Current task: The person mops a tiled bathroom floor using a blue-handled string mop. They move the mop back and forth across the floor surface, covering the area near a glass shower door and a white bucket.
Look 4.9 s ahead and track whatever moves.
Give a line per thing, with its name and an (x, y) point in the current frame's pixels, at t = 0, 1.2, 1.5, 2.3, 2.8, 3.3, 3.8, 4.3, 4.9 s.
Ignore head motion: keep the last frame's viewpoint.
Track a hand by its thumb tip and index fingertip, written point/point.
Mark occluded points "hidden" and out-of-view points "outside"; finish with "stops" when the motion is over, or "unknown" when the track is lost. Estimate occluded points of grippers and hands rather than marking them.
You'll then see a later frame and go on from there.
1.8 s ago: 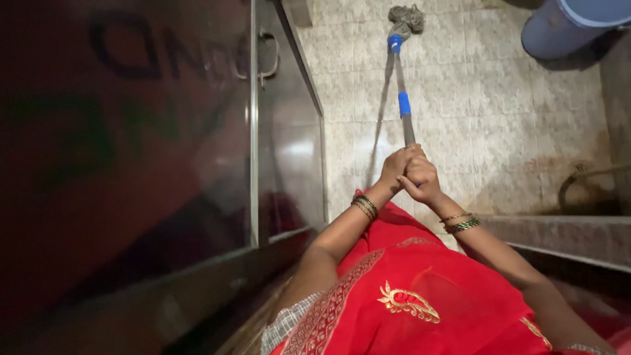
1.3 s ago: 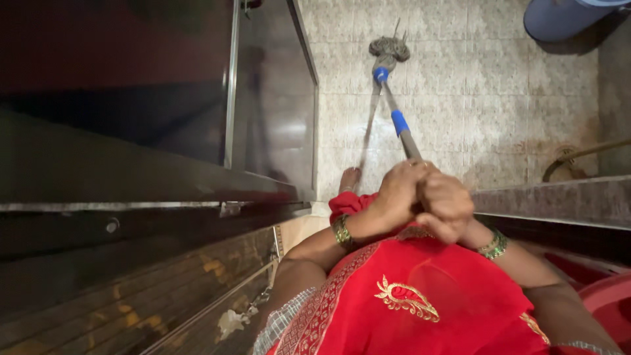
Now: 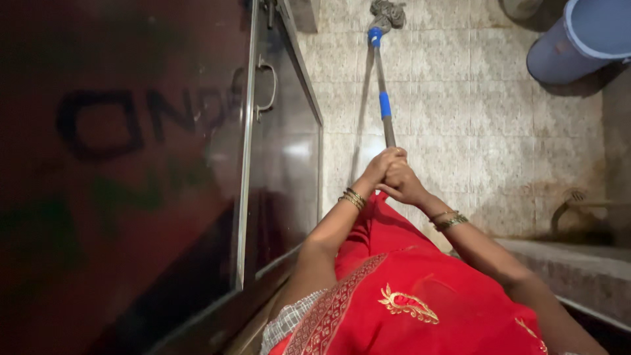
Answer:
blue-handled string mop: (384, 96) (401, 152) (392, 104) (386, 116) (395, 180) (378, 133) (363, 87) (369, 119) (381, 174)
left hand: (398, 156)/(404, 154) (465, 226)/(460, 214) (433, 160)/(432, 145) (432, 177)/(434, 171) (463, 251)/(461, 236) (431, 188)/(429, 175) (395, 135)/(395, 128) (408, 182)/(411, 171) (423, 243)/(423, 228)
right hand: (377, 189)/(389, 187) (437, 278)/(460, 268) (415, 186)/(426, 184) (412, 201)/(422, 206) (458, 309)/(468, 296) (416, 230)/(424, 225) (372, 152)/(384, 155) (388, 197)/(399, 203) (403, 287)/(423, 283)

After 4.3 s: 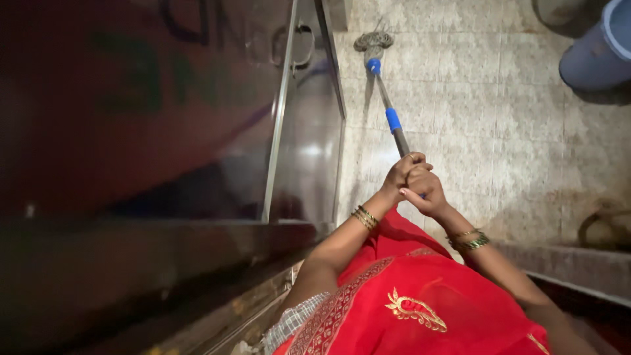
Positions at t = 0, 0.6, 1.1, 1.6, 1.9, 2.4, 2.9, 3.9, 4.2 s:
blue-handled string mop: (389, 110) (398, 163) (381, 103) (385, 89) (400, 116) (421, 193) (412, 141) (428, 127) (436, 191)
left hand: (425, 177)/(429, 166) (436, 236)/(437, 222) (414, 164)/(417, 154) (413, 157)/(417, 148) (439, 187)/(444, 174) (459, 274)/(456, 260) (439, 206)/(435, 199) (476, 203)/(478, 190) (471, 277)/(479, 257)
right hand: (404, 190)/(414, 197) (412, 275)/(433, 273) (391, 181)/(404, 183) (391, 167)/(402, 173) (417, 192)/(428, 201) (440, 332)/(472, 330) (412, 240)/(433, 240) (474, 209)/(470, 219) (460, 313)/(477, 313)

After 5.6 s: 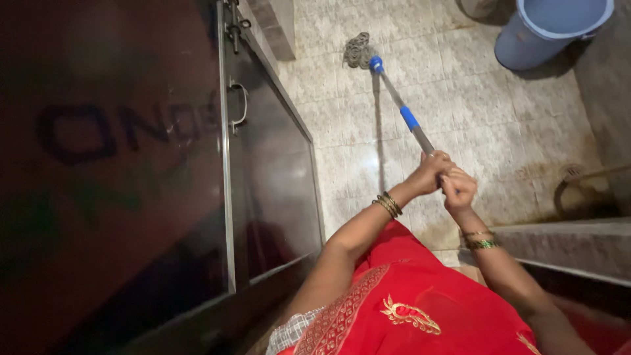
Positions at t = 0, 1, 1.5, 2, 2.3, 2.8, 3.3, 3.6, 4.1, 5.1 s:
blue-handled string mop: (403, 109) (402, 167) (392, 95) (405, 110) (431, 155) (470, 308) (468, 217) (466, 130) (465, 116) (460, 256)
left hand: (447, 178)/(451, 174) (437, 239)/(440, 231) (420, 165)/(428, 156) (435, 190)/(437, 188) (473, 235)/(477, 232) outside (485, 288)/(504, 285) (476, 191)/(478, 188) (476, 200)/(478, 195) (467, 345)/(484, 333)
right hand: (445, 175)/(446, 186) (431, 252)/(437, 258) (413, 159)/(419, 171) (425, 192)/(431, 203) (477, 240)/(473, 255) outside (519, 344)/(507, 342) (480, 191)/(474, 206) (463, 198)/(464, 209) outside

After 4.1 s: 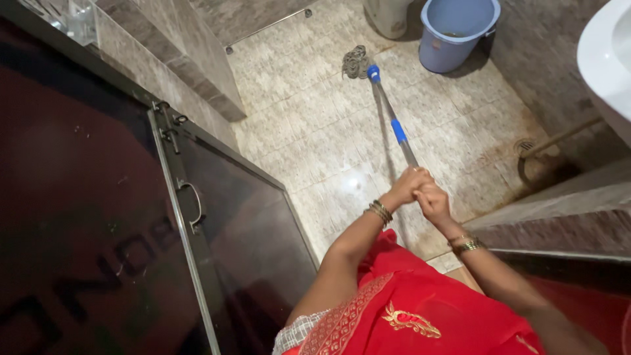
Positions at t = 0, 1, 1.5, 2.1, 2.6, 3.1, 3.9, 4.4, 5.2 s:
blue-handled string mop: (394, 121) (414, 242) (388, 144) (394, 128) (444, 229) (462, 278) (433, 139) (434, 197) (448, 288)
left hand: (431, 190)/(431, 186) (454, 326)/(464, 309) (413, 199)/(414, 183) (426, 196)/(427, 193) (484, 310)/(488, 298) (487, 354)/(495, 345) (444, 194)/(440, 195) (464, 270)/(460, 263) outside/(490, 345)
right hand: (417, 192)/(422, 201) outside (400, 209)/(406, 214) (419, 201)/(419, 213) (492, 336)/(484, 345) outside (432, 209)/(434, 211) (461, 293)/(461, 296) outside

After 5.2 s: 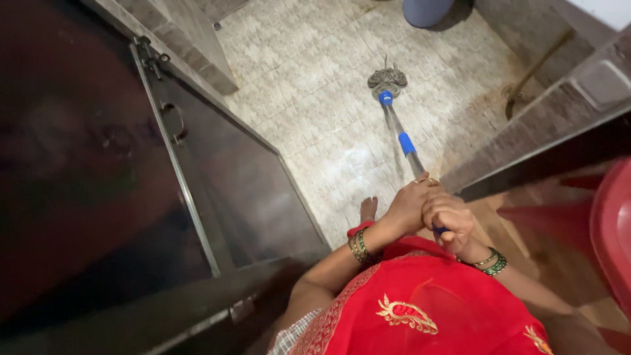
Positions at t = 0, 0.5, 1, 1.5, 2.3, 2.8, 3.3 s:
blue-handled string mop: (402, 136) (385, 53) (373, 56) (383, 121) (339, 81) (324, 49) (338, 92)
left hand: (442, 207)/(446, 196) (417, 114)/(416, 106) (394, 116)/(392, 113) (408, 177)/(409, 176) (378, 125)/(375, 124) (345, 93)/(343, 91) (369, 144)/(367, 139)
right hand: (449, 234)/(442, 230) (412, 106)/(407, 121) (378, 123)/(384, 131) (396, 212)/(404, 207) (358, 136)/(367, 135) (318, 104)/(329, 105) (352, 167)/(360, 166)

